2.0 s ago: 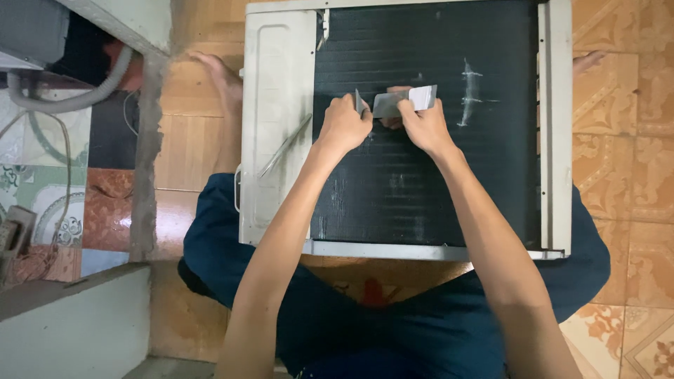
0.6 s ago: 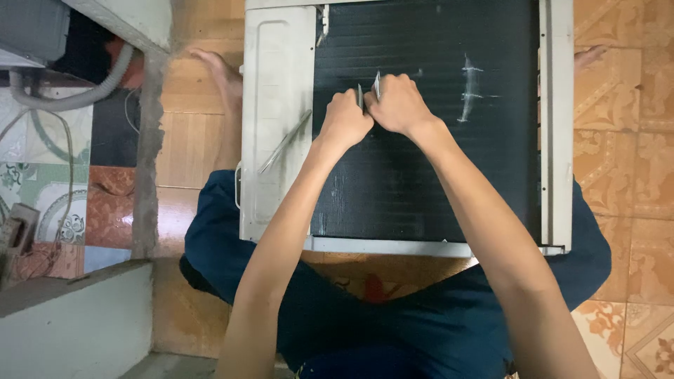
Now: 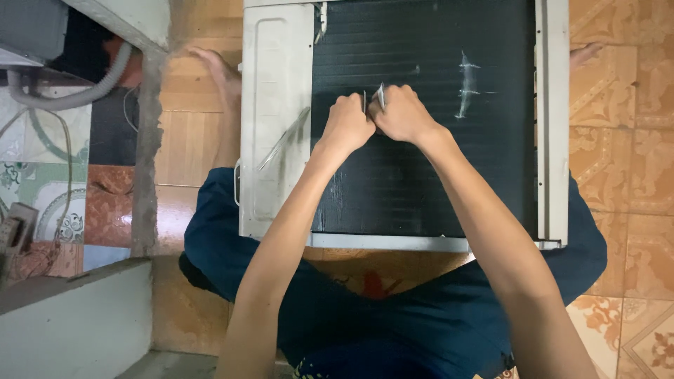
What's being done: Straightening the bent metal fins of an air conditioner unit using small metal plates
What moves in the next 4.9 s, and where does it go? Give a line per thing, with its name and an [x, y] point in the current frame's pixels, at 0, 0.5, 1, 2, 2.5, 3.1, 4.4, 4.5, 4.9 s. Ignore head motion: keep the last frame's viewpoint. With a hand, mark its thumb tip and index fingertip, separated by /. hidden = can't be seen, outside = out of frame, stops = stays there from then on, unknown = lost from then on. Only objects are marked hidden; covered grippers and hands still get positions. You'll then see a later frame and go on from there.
plain grey metal plate: [364, 102] [361, 106] [363, 106] [363, 111] [363, 111] [362, 114] stops
metal plate with white label: [380, 98] [390, 103] [388, 106] [396, 115] [401, 116] [409, 118] [386, 105] [397, 112] [407, 141]
left hand: [361, 113]/[361, 115] [363, 113]/[362, 120] [362, 114]/[362, 119] [366, 118]/[363, 118] [367, 117]/[365, 121] [365, 119]/[362, 123] [365, 122]/[361, 131] [364, 121]/[360, 120] [367, 119]/[365, 122]
right hand: [372, 107]/[377, 120] [381, 105]/[375, 111] [376, 110]/[376, 125] [374, 119]/[384, 138] [394, 120]/[377, 116] [395, 124]/[387, 111] [380, 108]/[381, 100] [387, 109]/[385, 100] [394, 136]/[391, 124]

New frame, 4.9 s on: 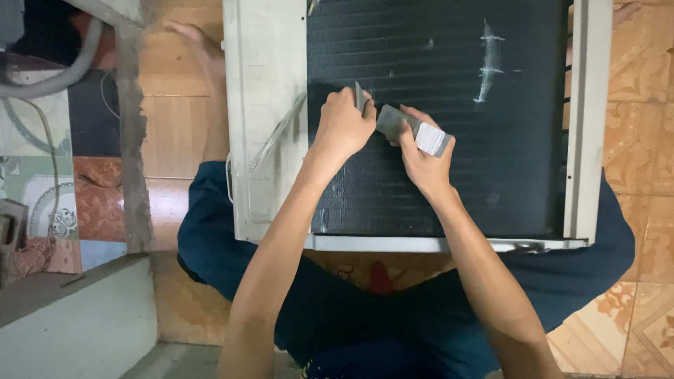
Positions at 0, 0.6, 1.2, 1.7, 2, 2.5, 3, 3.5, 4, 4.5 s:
metal plate with white label: [415, 131] [407, 131] [392, 141] [394, 145] [396, 148] [395, 136] [410, 101] [401, 95] [409, 101] [442, 121]
right hand: [400, 125]/[396, 110] [398, 123]/[392, 108] [389, 133]/[393, 115] [385, 134]/[386, 114] [388, 134]/[390, 116] [387, 132]/[388, 107] [401, 105]/[388, 95] [387, 104]/[387, 103] [388, 112]/[377, 104] [428, 119]/[419, 104]

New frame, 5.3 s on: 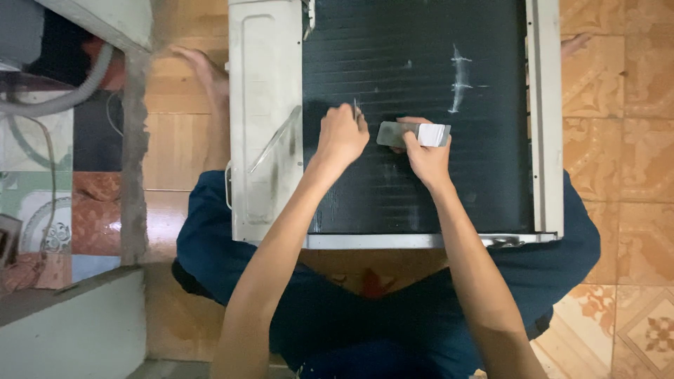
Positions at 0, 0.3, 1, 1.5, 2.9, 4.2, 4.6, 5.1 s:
plain grey metal plate: [355, 111] [359, 99] [350, 102] [362, 96] [360, 104] [360, 104] [357, 104] [355, 101]
metal plate with white label: [414, 135] [415, 134] [417, 137] [418, 136] [397, 129] [393, 128] [390, 116] [394, 111]
left hand: [357, 118]/[359, 123] [356, 106]/[357, 111] [357, 101]/[358, 99] [358, 100]/[359, 104] [357, 111]/[357, 117] [357, 111]/[357, 116] [357, 111]/[356, 115] [357, 109]/[355, 111]
right hand: [407, 135]/[398, 123] [409, 135]/[401, 123] [406, 135]/[401, 123] [407, 135]/[402, 124] [390, 134]/[378, 123] [383, 135]/[373, 126] [378, 121]/[371, 114] [379, 116]/[374, 111]

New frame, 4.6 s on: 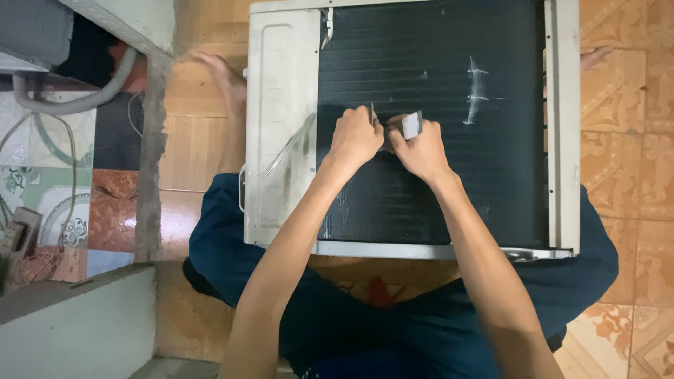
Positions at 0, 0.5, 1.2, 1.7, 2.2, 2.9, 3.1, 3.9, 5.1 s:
plain grey metal plate: [372, 115] [370, 112] [373, 113] [373, 105] [368, 105] [370, 103] [373, 102] [347, 106] [347, 138]
metal plate with white label: [404, 128] [408, 123] [419, 128] [434, 129] [410, 125] [398, 112] [397, 109] [478, 136] [482, 147]
left hand: [371, 122]/[370, 126] [371, 120]/[368, 122] [370, 120]/[368, 129] [369, 112]/[370, 121] [368, 110]/[366, 120] [374, 116]/[363, 119] [375, 115]/[365, 116] [354, 95]/[356, 86] [356, 140]/[362, 128]
right hand: [392, 132]/[386, 125] [394, 128]/[389, 122] [410, 126]/[404, 118] [420, 126]/[413, 115] [400, 126]/[392, 118] [387, 119]/[386, 113] [386, 114]/[384, 110] [471, 125]/[470, 118] [460, 169]/[465, 135]

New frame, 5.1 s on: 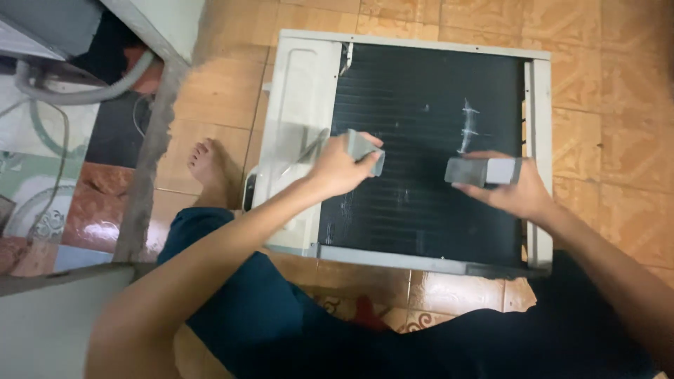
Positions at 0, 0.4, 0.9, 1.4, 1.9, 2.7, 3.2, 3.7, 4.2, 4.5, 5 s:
plain grey metal plate: [364, 153] [373, 141] [374, 136] [378, 135] [377, 135] [384, 138] [391, 148] [373, 151] stops
metal plate with white label: [483, 172] [482, 167] [502, 163] [501, 161] [501, 162] [498, 160] [474, 155] [418, 165] stops
left hand: [373, 155]/[378, 145] [380, 142]/[383, 135] [381, 145]/[381, 137] [383, 142]/[384, 134] [384, 141]/[384, 133] [386, 140]/[384, 144] [394, 154]/[387, 160] [379, 144]/[375, 159] stops
right hand: [462, 190]/[469, 160] [465, 180]/[471, 155] [481, 172]/[495, 148] [480, 169]/[493, 144] [481, 169]/[493, 145] [479, 170]/[490, 144] [447, 167]/[456, 141] [399, 167]/[409, 148] [396, 160]/[404, 148] stops

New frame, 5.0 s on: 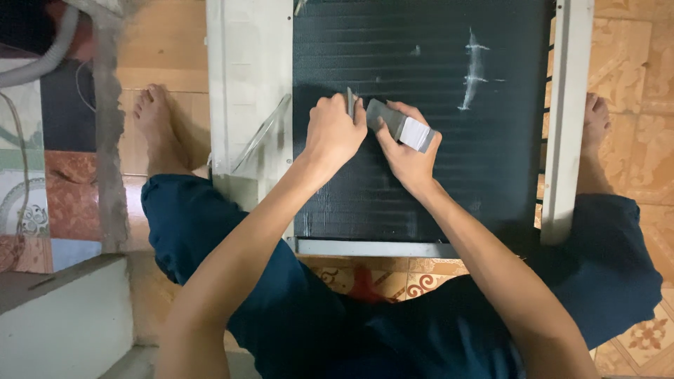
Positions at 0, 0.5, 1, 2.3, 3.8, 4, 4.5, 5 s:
metal plate with white label: [400, 125] [399, 126] [390, 129] [408, 119] [399, 125] [399, 126] [398, 119] [386, 114]
right hand: [378, 119]/[386, 105] [376, 122]/[385, 106] [373, 124]/[380, 106] [392, 129]/[385, 114] [387, 133]/[381, 119] [384, 135]/[379, 122] [380, 125]/[374, 114] [374, 117]/[371, 106]

